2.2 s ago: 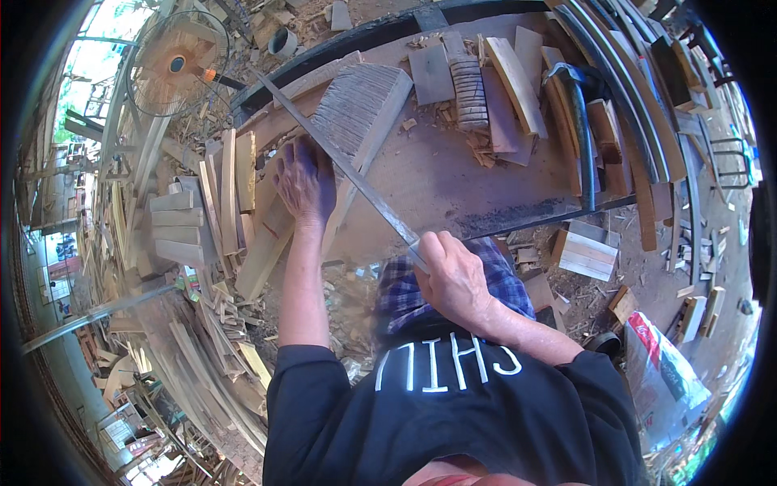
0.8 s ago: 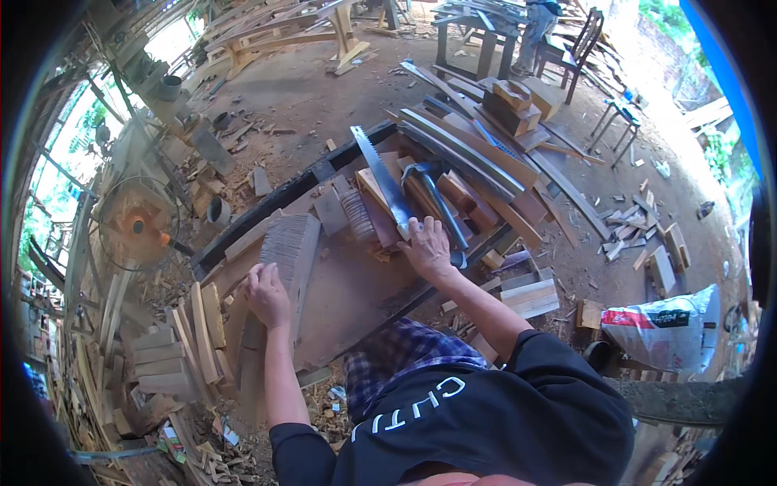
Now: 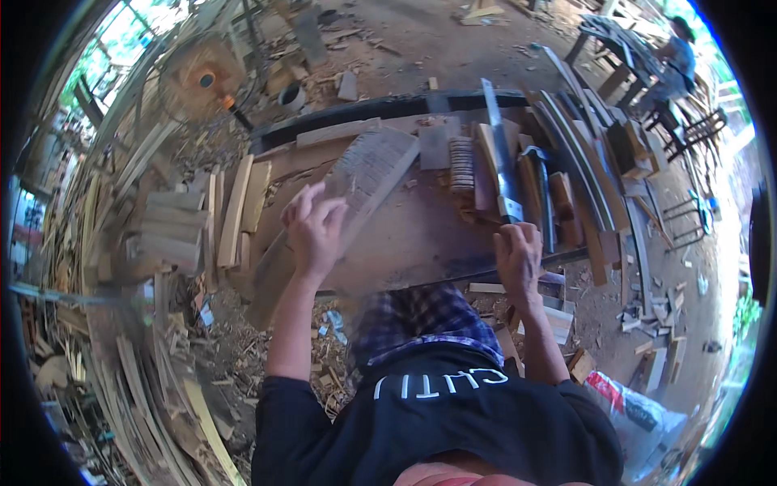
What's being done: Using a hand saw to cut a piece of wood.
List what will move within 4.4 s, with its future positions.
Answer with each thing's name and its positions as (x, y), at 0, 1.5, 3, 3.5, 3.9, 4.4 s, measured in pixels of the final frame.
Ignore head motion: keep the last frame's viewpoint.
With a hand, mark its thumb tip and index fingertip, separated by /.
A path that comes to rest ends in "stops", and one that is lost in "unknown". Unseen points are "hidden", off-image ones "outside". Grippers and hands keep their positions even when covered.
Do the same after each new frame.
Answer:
short wooden plank with red mark: (272, 275) (305, 224) (321, 233) (335, 246) (380, 254) (390, 267)
left hand: (344, 214)/(335, 198) (292, 274)/(264, 255) (305, 276)/(278, 257) (316, 285)/(291, 263) (342, 297)/(320, 271) (350, 308)/(327, 281)
right hand: (501, 236)/(506, 231) (572, 203)/(585, 193) (538, 208)/(552, 195) (468, 223)/(472, 210) (438, 218)/(444, 217) (444, 240)/(438, 201)

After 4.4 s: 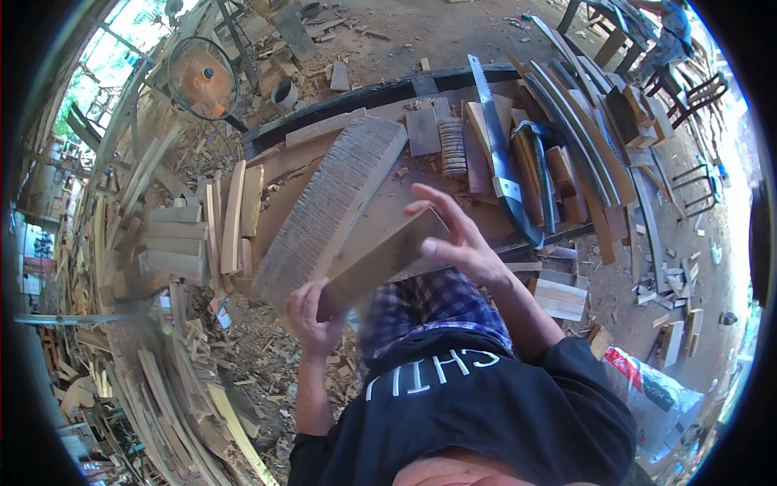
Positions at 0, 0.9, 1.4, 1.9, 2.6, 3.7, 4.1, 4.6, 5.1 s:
hand saw with long curved blade: (499, 154) (499, 154) (496, 147) (501, 142) (396, 190) (358, 231) (357, 228) (346, 226) (329, 215)
short wooden plank with red mark: (378, 264) (384, 257) (344, 228) (313, 223) (319, 202) (318, 190) (323, 189) stops
left hand: (350, 304)/(323, 280) (361, 316)/(341, 288) (325, 282)/(299, 261) (300, 266)/(276, 247) (320, 199)/(301, 192) (307, 203)/(297, 203) stops
right hand: (429, 232)/(422, 190) (421, 237)/(428, 202) (484, 205)/(500, 182) (501, 195)/(522, 173) (446, 263)/(449, 238) (432, 289)/(425, 258) (429, 287)/(425, 261) (414, 285)/(414, 261) (399, 275)/(398, 253)

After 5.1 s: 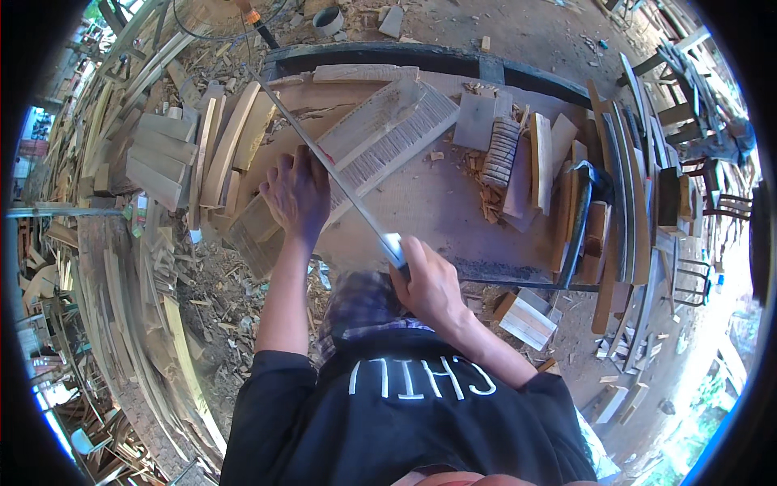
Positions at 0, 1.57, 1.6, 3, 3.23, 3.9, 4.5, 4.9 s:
hand saw with long curved blade: (340, 182) (355, 202) (344, 194) (341, 180) (347, 195) (335, 180) (320, 151) (309, 136)
right hand: (397, 275)/(406, 253) (403, 286)/(414, 265) (399, 280)/(409, 258) (393, 265)/(404, 245) (404, 285)/(415, 266) (393, 266)/(403, 248) (380, 247)/(388, 233) (374, 236)/(383, 216)

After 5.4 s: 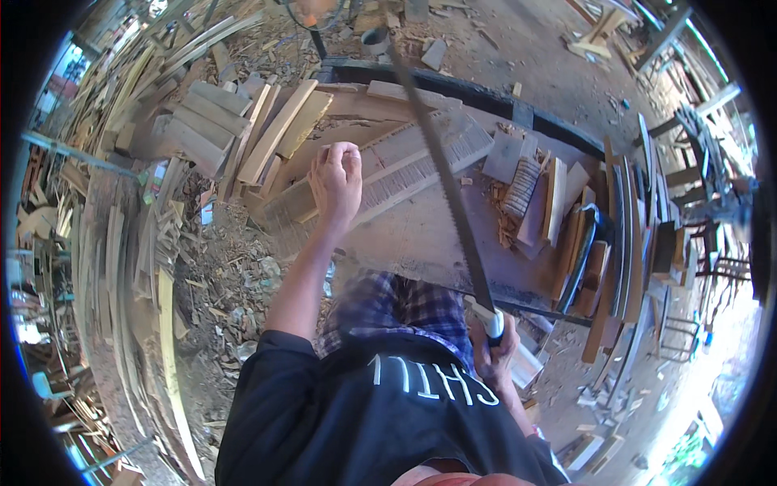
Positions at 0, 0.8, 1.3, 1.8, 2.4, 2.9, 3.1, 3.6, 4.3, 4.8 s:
hand saw with long curved blade: (453, 200) (454, 199) (433, 198) (404, 185) (386, 176) (386, 184) (387, 189) (380, 162) (393, 202) (391, 190)
short wooden plank with red mark: (376, 158) (404, 175) (390, 160) (391, 158) (392, 161) (389, 160) (389, 159) (392, 156) stops
left hand: (357, 152)/(353, 149) (387, 177)/(378, 160) (378, 163)/(370, 153) (379, 160)/(370, 158) (373, 166)/(365, 156) (370, 165)/(361, 158) (369, 164)/(359, 159) (369, 163)/(360, 151) stops
right hand: (476, 324)/(485, 315) (479, 311)/(492, 302) (458, 291)/(473, 282) (435, 274)/(449, 267) (415, 260)/(426, 250) (418, 268)/(426, 254) (420, 268)/(428, 255) (416, 250)/(423, 242) (425, 278)/(435, 266) (426, 264)/(433, 256)

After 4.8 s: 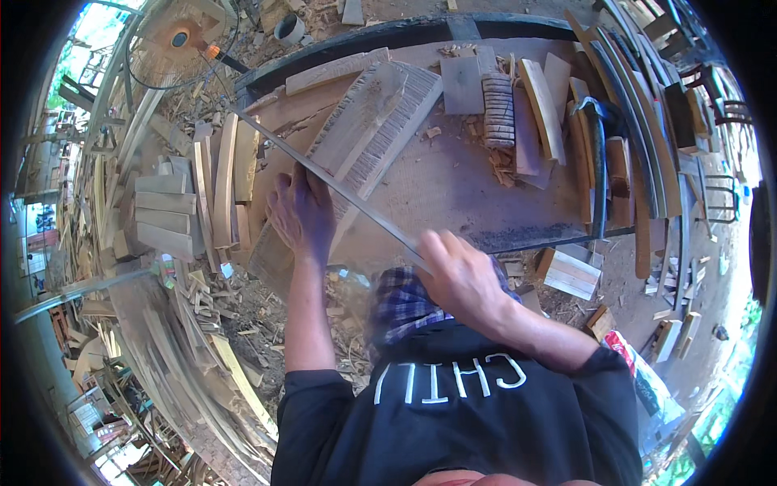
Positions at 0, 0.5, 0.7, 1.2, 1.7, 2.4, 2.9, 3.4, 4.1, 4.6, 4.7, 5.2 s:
hand saw with long curved blade: (347, 194) (325, 174) (318, 166) (446, 166) (456, 156) (463, 139) (443, 103) (491, 63) (389, 83) (350, 150) (342, 154) (339, 180)
short wooden plank with red mark: (341, 146) (344, 143) (340, 143) (336, 158) (340, 156) (331, 153) (331, 153) (339, 163) stops
left hand: (313, 169)/(303, 164) (313, 169)/(307, 163) (314, 165)/(308, 162) (317, 167)/(308, 161) (347, 177)/(314, 154) (339, 173)/(307, 158) (332, 179)/(297, 167) (337, 194)/(303, 180) (326, 181)/(308, 179) (304, 167)/(310, 179) (302, 165)/(312, 179) (302, 174)/(311, 181)
right hand: (422, 254)/(426, 244) (400, 242)/(407, 226) (398, 230)/(404, 218) (513, 291)/(523, 281) (518, 277)/(530, 267) (510, 268)/(524, 262) (483, 164)/(497, 150) (514, 139)/(535, 133) (481, 159)/(494, 147) (435, 205)/(444, 186) (429, 214)/(438, 195) (427, 238)/(434, 218)

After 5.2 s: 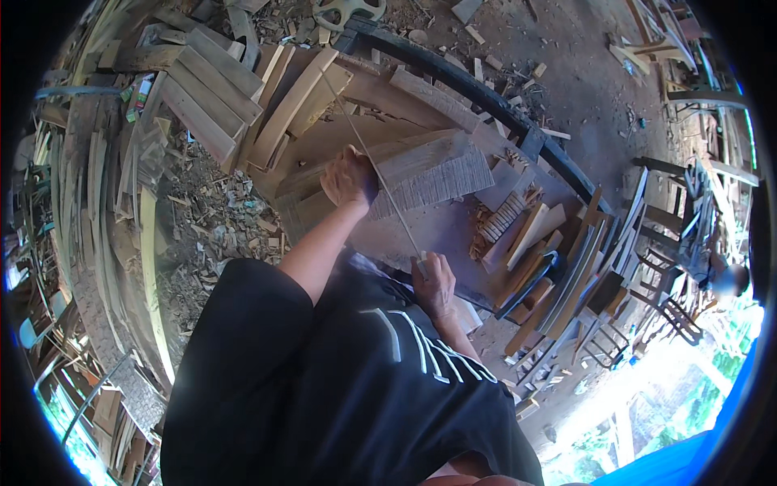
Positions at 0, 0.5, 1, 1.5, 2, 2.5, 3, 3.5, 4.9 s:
hand saw with long curved blade: (382, 185) (372, 171) (374, 185) (376, 194) (384, 206) (388, 211) (378, 186) (373, 173) (469, 225)
left hand: (359, 157)/(358, 163) (357, 158)/(356, 161) (357, 163)/(354, 163) (358, 160)/(352, 163) (358, 162)/(355, 165) (361, 162)/(355, 161) (362, 159)/(360, 160) (359, 159)/(360, 162) (383, 187)/(376, 165)
right hand: (413, 263)/(426, 257) (402, 252)/(412, 247) (405, 266)/(414, 261) (406, 280)/(416, 270) (410, 278)/(420, 273) (412, 285)/(421, 278) (403, 267)/(414, 266) (396, 255)/(406, 254) (459, 320)/(470, 320)

